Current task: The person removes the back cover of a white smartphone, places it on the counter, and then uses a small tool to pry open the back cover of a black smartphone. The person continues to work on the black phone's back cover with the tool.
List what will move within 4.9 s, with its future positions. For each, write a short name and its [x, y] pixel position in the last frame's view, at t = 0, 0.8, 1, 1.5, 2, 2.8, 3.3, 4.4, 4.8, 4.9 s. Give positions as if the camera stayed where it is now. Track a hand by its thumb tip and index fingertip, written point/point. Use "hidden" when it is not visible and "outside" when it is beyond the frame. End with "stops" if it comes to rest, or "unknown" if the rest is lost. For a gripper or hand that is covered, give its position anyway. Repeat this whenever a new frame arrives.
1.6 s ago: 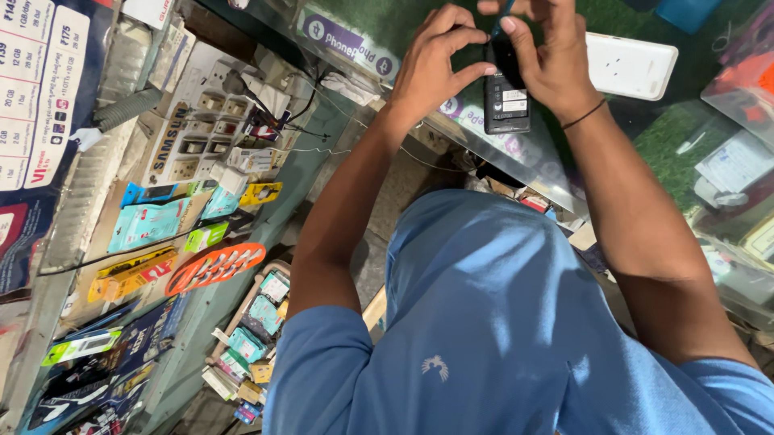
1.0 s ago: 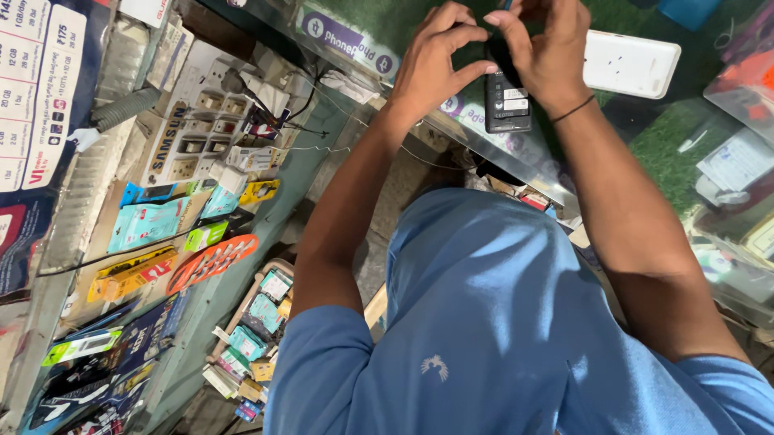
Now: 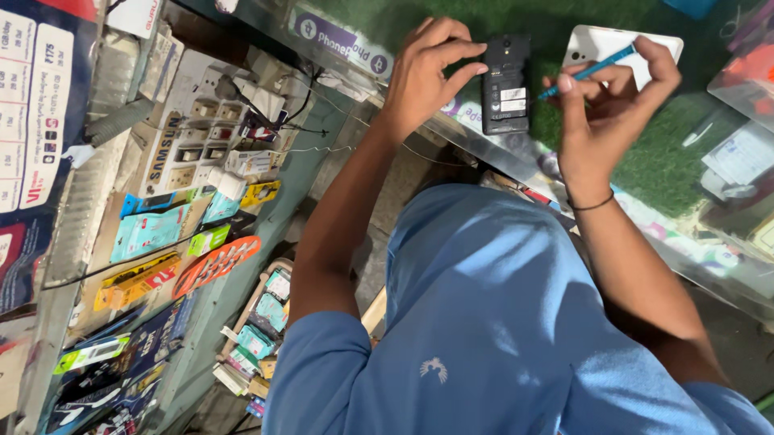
blue precision screwdriver: [589, 70] [581, 81] [578, 81] [571, 86] [556, 74] [560, 61] [559, 58] [546, 48] stops
left hand: [482, 69]/[478, 45] [490, 146]/[494, 27] [490, 142]/[493, 25] [491, 141]/[494, 25] [490, 141]/[492, 26] [490, 139]/[492, 27] [490, 139]/[493, 28] [490, 122]/[487, 18] stops
right hand: [568, 80]/[641, 49] [562, 88]/[619, 72] [560, 88]/[614, 75] [550, 89]/[599, 71] [547, 85]/[585, 53] [535, 80]/[572, 41] [534, 77]/[577, 39] [524, 72]/[559, 34] [532, 63]/[568, 34] [534, 59]/[568, 32]

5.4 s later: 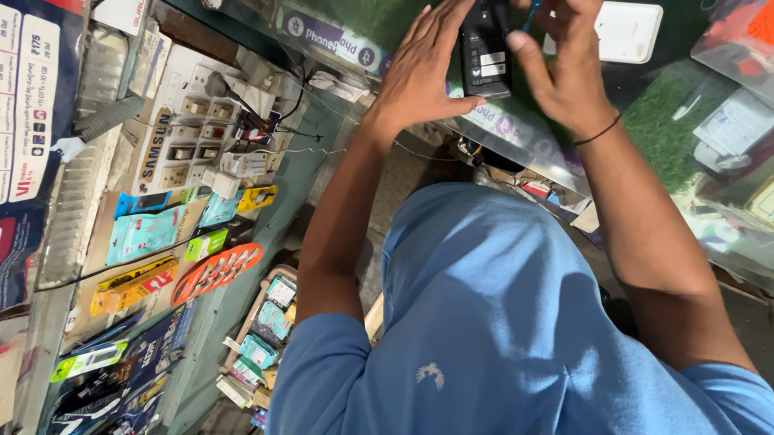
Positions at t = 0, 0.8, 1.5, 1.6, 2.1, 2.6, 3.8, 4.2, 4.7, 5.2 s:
blue precision screwdriver: [531, 14] [563, 16] [726, 1] [742, 3] [668, 7] [518, 19] [548, 5] outside [621, 37] [570, 75]
left hand: [477, 100]/outside [486, 79]/[498, 41] [525, 50]/[522, 50] [552, 38]/[549, 37] [484, 61]/outside [486, 107]/outside unknown
right hand: [524, 31]/outside [582, 17]/outside [710, 4]/outside [733, 0]/outside [641, 15]/outside [503, 35]/outside [529, 11]/outside [566, 1]/outside [597, 40]/[680, 25] [555, 80]/[607, 63]

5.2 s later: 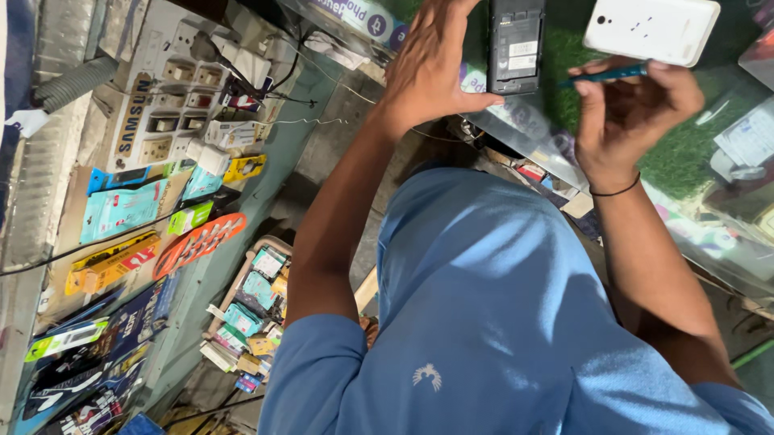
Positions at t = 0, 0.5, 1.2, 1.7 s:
blue precision screwdriver: [607, 75] [591, 74] [565, 67] [571, 60]
right hand: [588, 77]/[654, 68] [576, 79]/[633, 69] [550, 80]/[587, 52] [558, 72]/[604, 35]

